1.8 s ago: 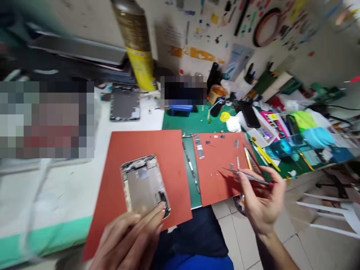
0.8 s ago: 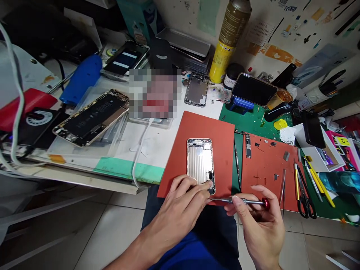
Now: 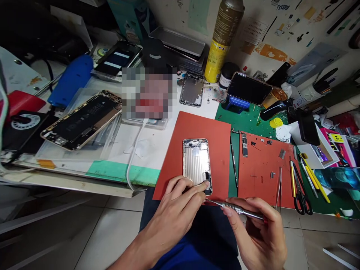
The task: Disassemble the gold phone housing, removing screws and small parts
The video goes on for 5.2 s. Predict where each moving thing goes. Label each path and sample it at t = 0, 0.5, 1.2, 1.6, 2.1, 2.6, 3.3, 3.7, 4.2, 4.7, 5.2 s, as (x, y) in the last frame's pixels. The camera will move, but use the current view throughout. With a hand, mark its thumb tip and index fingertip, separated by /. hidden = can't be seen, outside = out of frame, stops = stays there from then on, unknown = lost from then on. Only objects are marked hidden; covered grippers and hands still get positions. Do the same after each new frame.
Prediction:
silver screwdriver with red cap: (238, 210) (242, 211) (238, 203) (236, 204) (224, 203) (215, 200) (240, 207) (305, 189) (290, 181) (238, 205) (240, 207)
left hand: (199, 197)/(208, 198) (201, 197)/(210, 195) (201, 198)/(208, 193) stops
right hand: (228, 213)/(247, 201) (231, 211)/(251, 198) (230, 201)/(242, 192) (230, 202)/(237, 195) (222, 205)/(218, 196) (223, 204)/(214, 199) (243, 207)/(238, 205) (302, 186)/(320, 184) (289, 181)/(299, 181) (239, 198)/(246, 196) (238, 204)/(248, 199)

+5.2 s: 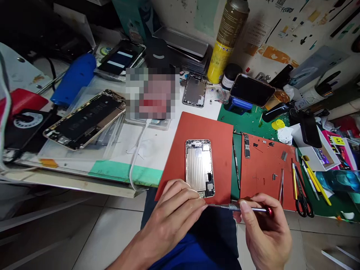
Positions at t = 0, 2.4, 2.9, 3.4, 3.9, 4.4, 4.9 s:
silver screwdriver with red cap: (243, 208) (239, 206) (230, 203) (230, 203) (217, 200) (215, 201) (219, 202)
left hand: (202, 204)/(207, 207) (201, 208)/(206, 199) (194, 202)/(205, 200) (194, 203)/(204, 202) (197, 203)/(206, 201) (196, 205)/(208, 200) (196, 204)/(206, 202)
right hand: (241, 205)/(251, 201) (237, 207)/(248, 199) (226, 204)/(228, 199) (225, 203)/(227, 198) (218, 201)/(213, 198) stops

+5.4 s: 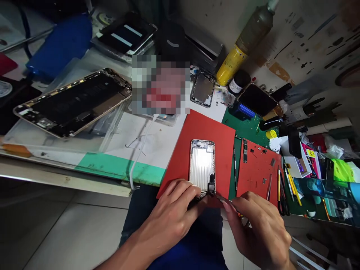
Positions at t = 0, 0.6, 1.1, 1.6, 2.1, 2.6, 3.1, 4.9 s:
gold phone housing: (202, 167) (213, 168) (214, 165) (223, 166) (219, 163) (220, 159) (220, 164) (207, 174)
silver screwdriver with red cap: (229, 204) (288, 194) (275, 181) (276, 188) stops
small dark phone part: (252, 151) (252, 151) (252, 151) (252, 151) (252, 151) (252, 151) (253, 149) (197, 146)
right hand: (234, 205)/(230, 206) (295, 196)/(290, 196) (279, 188)/(274, 185) (265, 173)/(257, 171) (262, 155)/(256, 153) (263, 153)/(256, 150) (258, 151)/(251, 150) (203, 149)/(196, 147)

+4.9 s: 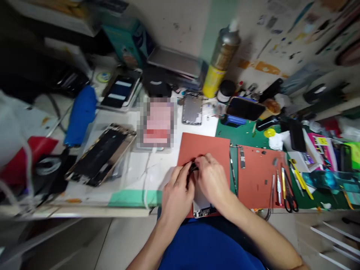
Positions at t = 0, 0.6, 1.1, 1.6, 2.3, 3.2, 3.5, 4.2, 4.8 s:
gold phone housing: (201, 197) hidden hidden (216, 192) (203, 191) (202, 190) stops

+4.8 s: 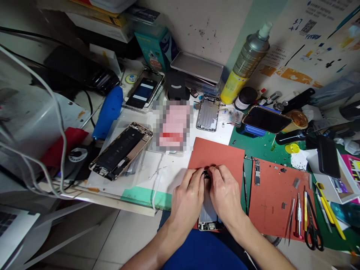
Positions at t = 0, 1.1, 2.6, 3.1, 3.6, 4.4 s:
gold phone housing: (209, 201) (214, 201) hidden hidden (238, 197) (223, 195)
right hand: (213, 175)/(208, 169) (209, 224)/(222, 212) unknown

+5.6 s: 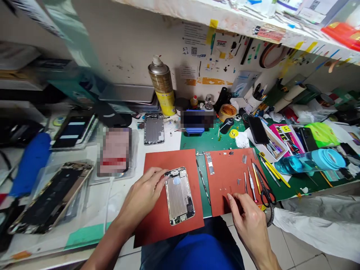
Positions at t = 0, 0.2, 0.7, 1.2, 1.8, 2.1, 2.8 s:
left hand: (165, 177)/(168, 173) (165, 178)/(168, 172) (164, 179)/(169, 174) (164, 182)/(169, 175) (162, 183)/(166, 176) (161, 185)/(163, 176) (164, 182)/(167, 175)
right hand: (231, 198)/(230, 200) (229, 201)/(229, 201) (217, 209)/(216, 207) (181, 179)/(176, 178) (180, 176)/(175, 178) (186, 172)/(182, 175) (209, 187)/(201, 185)

